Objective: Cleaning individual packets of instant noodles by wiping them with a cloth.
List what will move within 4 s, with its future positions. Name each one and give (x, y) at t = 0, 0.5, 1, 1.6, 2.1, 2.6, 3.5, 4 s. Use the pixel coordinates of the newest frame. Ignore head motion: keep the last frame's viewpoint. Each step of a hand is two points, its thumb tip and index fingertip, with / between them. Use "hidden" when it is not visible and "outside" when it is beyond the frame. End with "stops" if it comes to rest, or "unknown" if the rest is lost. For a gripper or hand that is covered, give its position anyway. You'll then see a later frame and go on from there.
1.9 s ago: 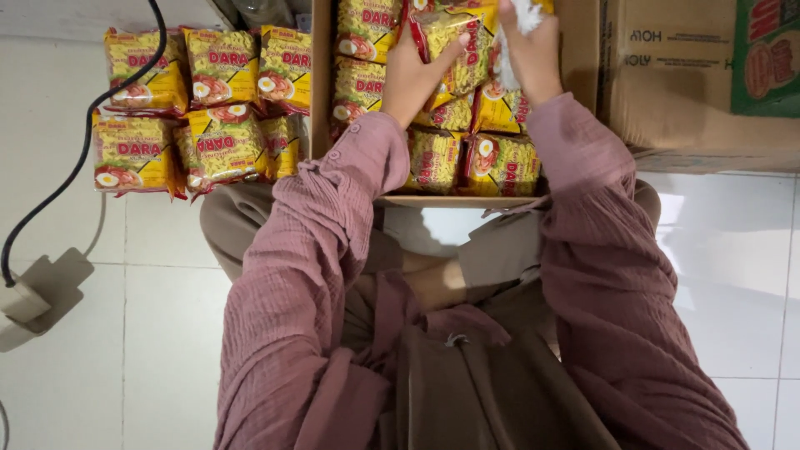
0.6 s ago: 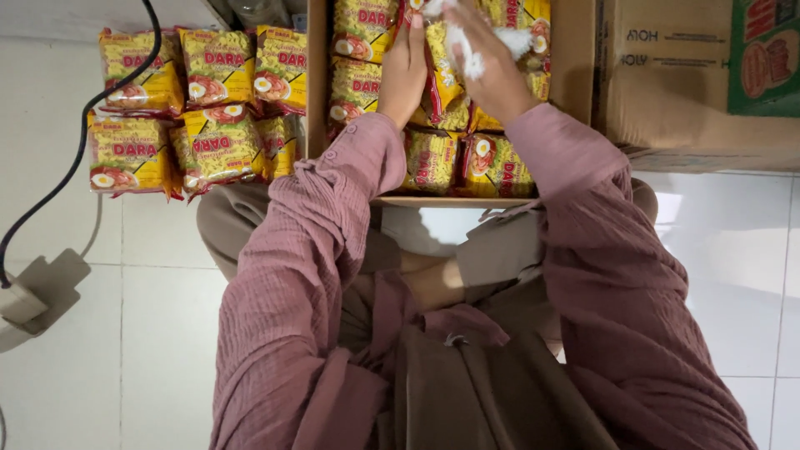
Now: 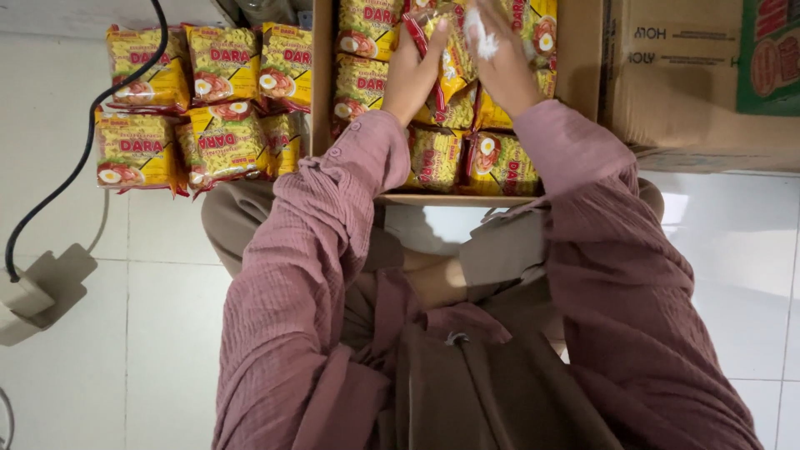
yellow DARA instant noodle packet: (448, 58) (447, 55) (464, 55) (470, 47) (475, 33) (480, 30) (462, 33) (459, 29)
white cloth: (481, 32) (483, 27) (530, 12) (539, 9) (545, 11) (548, 11) (520, 16) (517, 27)
left hand: (444, 27)/(434, 24) (466, 40)/(429, 20) (471, 60)/(448, 43) (463, 41)/(412, 8) (435, 24)/(420, 13) (440, 22)/(427, 2) (460, 64)/(442, 5) (458, 59)/outside
right hand: (470, 26)/outside (473, 39)/outside outside outside outside outside (503, 13)/(521, 4) (497, 4)/(505, 36)

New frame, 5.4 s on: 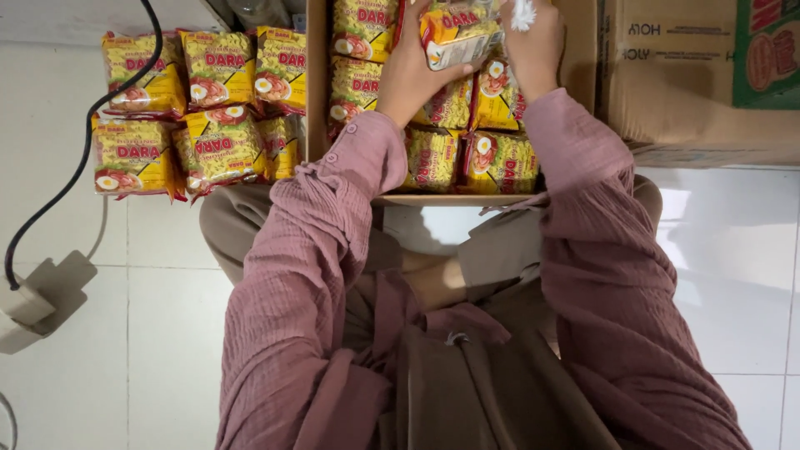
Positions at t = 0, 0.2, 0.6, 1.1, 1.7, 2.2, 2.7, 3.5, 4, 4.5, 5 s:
yellow DARA instant noodle packet: (460, 32) (465, 31) (465, 31) (465, 31) (466, 30) (470, 28) (456, 35) (468, 54) (449, 26) stops
white cloth: (521, 15) (529, 12) (532, 20) (509, 35) (515, 24) (538, 18) (495, 43) (511, 24) (497, 25) stops
left hand: (473, 66)/(430, 3) (475, 63)/(431, 4) (475, 58)/(440, 8) (473, 54)/outside (476, 46)/(460, 0) (479, 56)/(454, 6) (472, 53)/(448, 10) (489, 86)/(479, 32) (464, 47)/(434, 1) stops
right hand: (508, 1)/(509, 22) (515, 2)/(513, 18) (510, 2)/outside (485, 20)/(489, 31) (500, 1)/(511, 33) outside (481, 46)/outside (501, 1)/(500, 18) (474, 25)/(479, 6) (483, 13)/(491, 0) (523, 14)/outside

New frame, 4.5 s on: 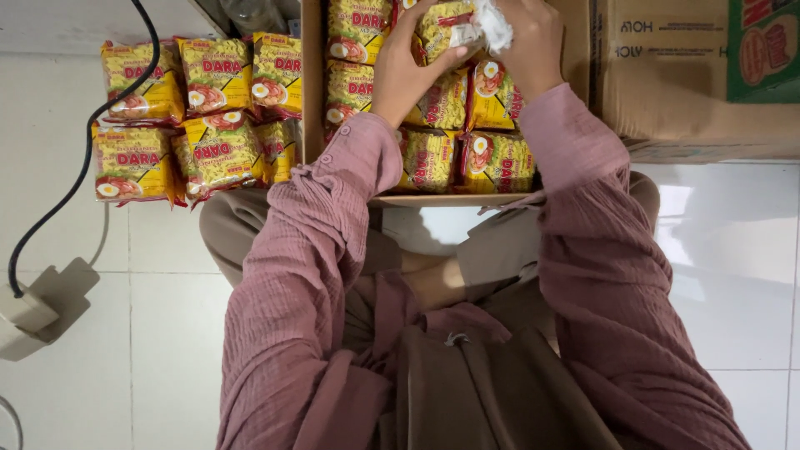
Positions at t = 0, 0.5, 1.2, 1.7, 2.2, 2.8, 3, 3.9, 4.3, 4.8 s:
yellow DARA instant noodle packet: (446, 30) (444, 27) (455, 34) (452, 44) (453, 52) (457, 57) (455, 58) (455, 81) (453, 80) (467, 94)
white cloth: (491, 25) (486, 27) (507, 22) (503, 24) (507, 25) (503, 22) (498, 25) (491, 33) (479, 51) (492, 41)
left hand: (463, 51)/outside (462, 49)/(429, 1) (474, 62)/(437, 2) (459, 40)/(431, 1) (455, 42)/(433, 8) (459, 43)/(438, 21) (459, 43)/(440, 22) (472, 61)/(444, 30) (467, 63)/(443, 28) (486, 94)/(466, 19)
right hand: (476, 15)/(483, 2) (515, 15)/outside (499, 17)/(511, 8) (486, 24)/(492, 3) (479, 22)/(470, 7) (474, 16)/(483, 28) (487, 38)/(479, 19) (469, 26)/(468, 36) (466, 39)/(453, 24) (466, 28)/(487, 51)

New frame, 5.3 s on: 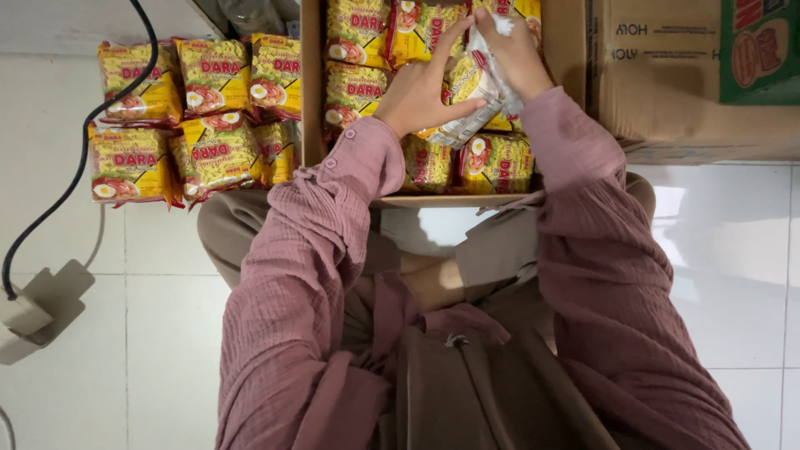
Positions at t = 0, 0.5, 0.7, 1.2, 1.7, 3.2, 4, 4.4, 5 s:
yellow DARA instant noodle packet: (469, 95) (470, 101) (466, 92) (454, 70) (467, 83) (461, 85) (448, 65) (438, 66) (435, 91)
white cloth: (495, 45) (513, 29) (487, 27) (499, 28) (495, 23) (478, 27) (486, 66) (484, 53) (476, 48)
left hand: (486, 99)/(466, 20) (482, 109)/(461, 59) (481, 95)/(459, 47) (454, 49)/(438, 18) (459, 59)/(451, 26) (461, 62)/(451, 31) (426, 41)/(455, 61) (418, 64)/(437, 84) (419, 54)/(430, 58)
right hand: (477, 11)/(473, 28) outside (469, 22)/(472, 29) (493, 27)/outside outside (484, 41)/(476, 14) (461, 26)/(461, 11) (466, 21)/(453, 19) (441, 63)/(468, 61)

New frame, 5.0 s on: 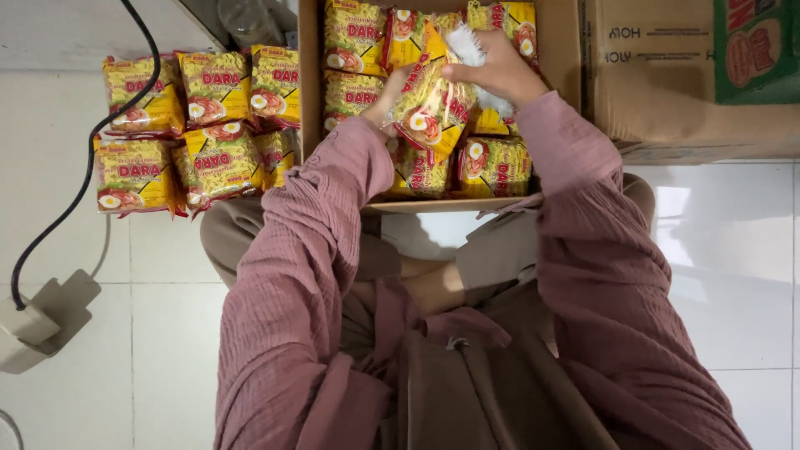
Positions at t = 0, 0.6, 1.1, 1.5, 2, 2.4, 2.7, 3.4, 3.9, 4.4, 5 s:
yellow DARA instant noodle packet: (434, 98) (443, 89) (425, 70) (432, 79) (445, 96) (430, 76) (426, 78) (420, 130) (411, 128) stops
white cloth: (472, 55) (471, 54) (444, 70) (447, 62) (462, 48) (445, 54) (451, 63) (430, 93) (419, 96) stops
left hand: (417, 62)/(428, 65) (419, 36)/(440, 59) (377, 31)/(394, 47) (394, 38)/(443, 51) (422, 45)/(459, 57) (380, 32)/(387, 46) (401, 33)/(453, 43) (399, 92)/(401, 92) (389, 95)/(379, 104) stops
right hand: (439, 70)/(465, 68) (463, 42)/(455, 24) (440, 80)/(435, 62) (440, 71)/(438, 53) (455, 52)/(454, 36) (442, 67)/(440, 50) (452, 83)/(450, 54) (415, 146)/(425, 80) (403, 142)/(427, 97) (405, 132)/(421, 96) (404, 134)/(416, 101)

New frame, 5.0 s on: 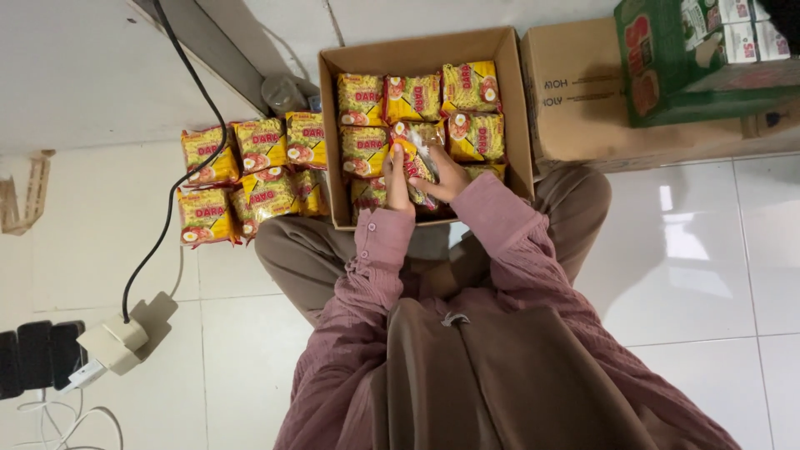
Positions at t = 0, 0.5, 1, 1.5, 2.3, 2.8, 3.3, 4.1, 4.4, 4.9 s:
yellow DARA instant noodle packet: (415, 170) (418, 173) (425, 176) (391, 172) (415, 173) (422, 164) (412, 153) (431, 135) (437, 127) (424, 143)
white cloth: (420, 144) (426, 149) (428, 139) (408, 160) (417, 152) (433, 143) (424, 137) (457, 196) (491, 126) (473, 118)
left hand: (396, 146)/(386, 153) (399, 150)/(392, 148) (417, 151)/(406, 155) (371, 165)/(406, 141) (393, 151)/(420, 138) (404, 143)/(408, 144) (394, 136)/(408, 129) (395, 146)/(394, 128) (407, 146)/(398, 140) (417, 148)/(374, 147)
right hand: (411, 180)/(420, 149) (413, 177)/(418, 144) (437, 165)/(427, 131) (420, 177)/(408, 156) (431, 171)/(421, 151) (434, 156)/(428, 131) (418, 177)/(422, 125) (453, 158)/(448, 133) (475, 126)/(472, 109) (464, 132)/(459, 127)

